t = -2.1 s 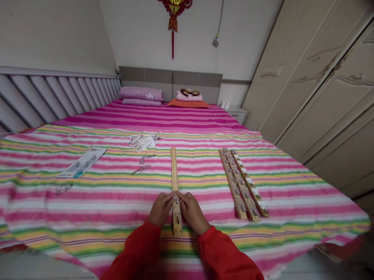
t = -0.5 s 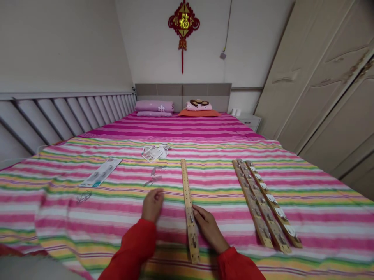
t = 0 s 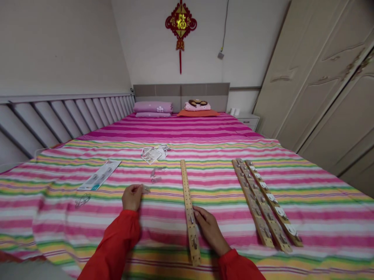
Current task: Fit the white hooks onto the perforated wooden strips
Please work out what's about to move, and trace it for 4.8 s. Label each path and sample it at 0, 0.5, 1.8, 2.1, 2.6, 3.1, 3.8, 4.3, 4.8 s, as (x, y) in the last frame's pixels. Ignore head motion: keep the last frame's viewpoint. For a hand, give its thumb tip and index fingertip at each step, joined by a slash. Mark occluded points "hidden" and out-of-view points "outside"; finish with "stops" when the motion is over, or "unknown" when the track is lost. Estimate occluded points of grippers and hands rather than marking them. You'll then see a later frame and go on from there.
clear adhesive hook: (146, 190) (176, 211) (188, 200) (187, 197) (188, 198) (188, 199) (188, 200) (189, 207) (189, 204)
left hand: (143, 185)/(142, 189) (174, 201)/(172, 204) (187, 197)/(184, 198) (187, 196)/(183, 198) (185, 197)/(184, 197) (186, 201)/(189, 194) (186, 200)/(187, 194) (188, 209)/(189, 205) (153, 180)/(152, 180)
right hand: (195, 211)/(190, 207) (195, 210)/(194, 211) (192, 200)/(192, 200) (192, 200)/(192, 201) (192, 200)/(190, 193) (192, 203)/(185, 194) (191, 196)/(187, 192) (191, 201)/(187, 208) (194, 199)/(191, 204)

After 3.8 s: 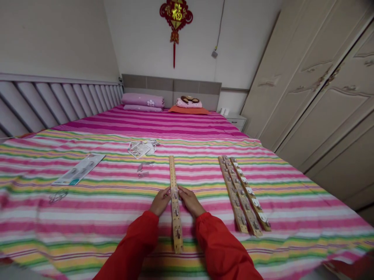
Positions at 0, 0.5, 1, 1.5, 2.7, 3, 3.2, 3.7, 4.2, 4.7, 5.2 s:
perforated wooden strip: (175, 198) (175, 203) (175, 201) (175, 201) (176, 205) stops
clear adhesive hook: (175, 194) (175, 200) (176, 198) (175, 198) hidden hidden (176, 201) stops
clear adhesive hook: (143, 175) (143, 175) (142, 174) (143, 176) (178, 195) (177, 193) (175, 186) stops
left hand: (172, 194)/(173, 189) (174, 203)/(175, 199) (140, 175)/(138, 175) (141, 176)/(142, 175) (170, 192)/(172, 188) (175, 191)/(175, 190) (174, 184)/(172, 184) (174, 186)/(172, 185) (172, 188)/(172, 186) (172, 188)/(170, 186) (172, 189)/(174, 183)
right hand: (178, 190)/(174, 187) (178, 194)/(173, 202) (180, 193)/(177, 198) (183, 191)/(178, 193) (183, 188)/(182, 189) (179, 186)/(179, 186) (179, 183)/(180, 181) (177, 185)/(178, 182) (177, 186)/(177, 183) (177, 186)/(177, 184) (177, 188)/(172, 182)

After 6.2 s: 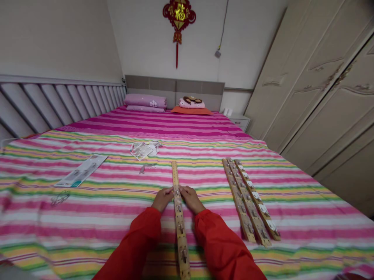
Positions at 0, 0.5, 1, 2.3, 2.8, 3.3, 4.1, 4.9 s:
clear adhesive hook: (143, 170) (143, 170) (142, 168) (179, 190) (177, 180) (177, 179) (176, 181) (176, 183)
left hand: (177, 192)/(178, 190) (167, 188)/(166, 187) (144, 169)/(142, 172) (177, 188)/(177, 190) (177, 179)/(174, 180) (176, 180)/(174, 181) (175, 180)/(173, 180) (175, 183)/(178, 178)
right hand: (180, 187)/(176, 192) (180, 191)/(176, 190) (183, 190)/(179, 188) (183, 185)/(183, 183) (181, 177)/(181, 175) (179, 180)/(178, 175) (179, 181)/(177, 177) (179, 184)/(174, 178)

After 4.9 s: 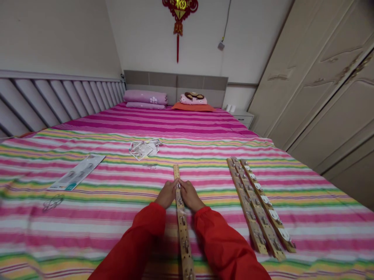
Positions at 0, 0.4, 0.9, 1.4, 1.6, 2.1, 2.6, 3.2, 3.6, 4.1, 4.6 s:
clear adhesive hook: (153, 166) (153, 166) (153, 166) (153, 166) (153, 166) (154, 165) (151, 164) (184, 178) (188, 183) (185, 179) (178, 170)
left hand: (177, 185)/(180, 180) (176, 186)/(179, 180) (174, 183)/(172, 178) (178, 184)/(181, 180) (178, 186)/(180, 179) (152, 168)/(153, 165) (148, 164)/(150, 163) (178, 175)/(183, 166) (185, 178)/(191, 169) (185, 178)/(182, 177) (176, 170)/(175, 170)
right hand: (181, 186)/(175, 179) (182, 186)/(176, 183) (186, 183)/(184, 175) (184, 187)/(177, 178) (183, 188)/(177, 178) (185, 185)/(183, 176) (185, 185)/(182, 177) (192, 177)/(188, 176) (190, 181)/(189, 181) (189, 179)/(189, 178) (181, 171)/(181, 171)

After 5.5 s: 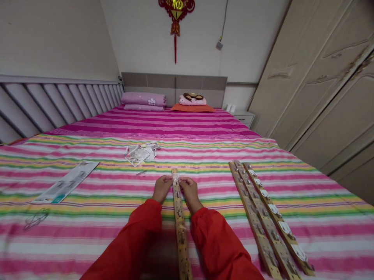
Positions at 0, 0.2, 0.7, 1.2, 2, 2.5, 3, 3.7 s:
clear adhesive hook: (141, 173) (141, 173) (141, 173) (141, 173) (141, 173) (141, 173) (154, 172) (174, 171)
left hand: (174, 179)/(173, 179) (175, 180)/(173, 179) (174, 182)/(172, 179) (172, 182)/(176, 176) (172, 182)/(175, 178) (147, 178)/(147, 173) unknown

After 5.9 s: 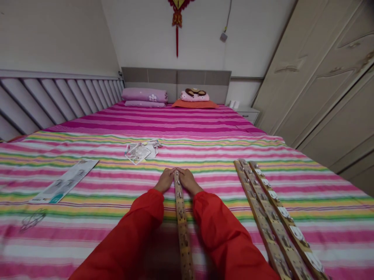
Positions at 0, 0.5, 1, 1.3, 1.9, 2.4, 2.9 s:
perforated wooden strip: (181, 218) (181, 218) (182, 225) (183, 226) (182, 230) (182, 233) (184, 238)
left hand: (174, 173)/(178, 170) (173, 172)/(174, 166) (176, 188)/(174, 192) (180, 192)/(174, 198) (182, 198)/(173, 196) (180, 200)/(173, 197) (183, 207)/(174, 199)
right hand: (178, 173)/(172, 172) (180, 172)/(175, 169) (182, 190)/(184, 182) (181, 190)/(184, 185) (181, 198)/(182, 186) (183, 200)/(183, 187) (181, 207)/(184, 190)

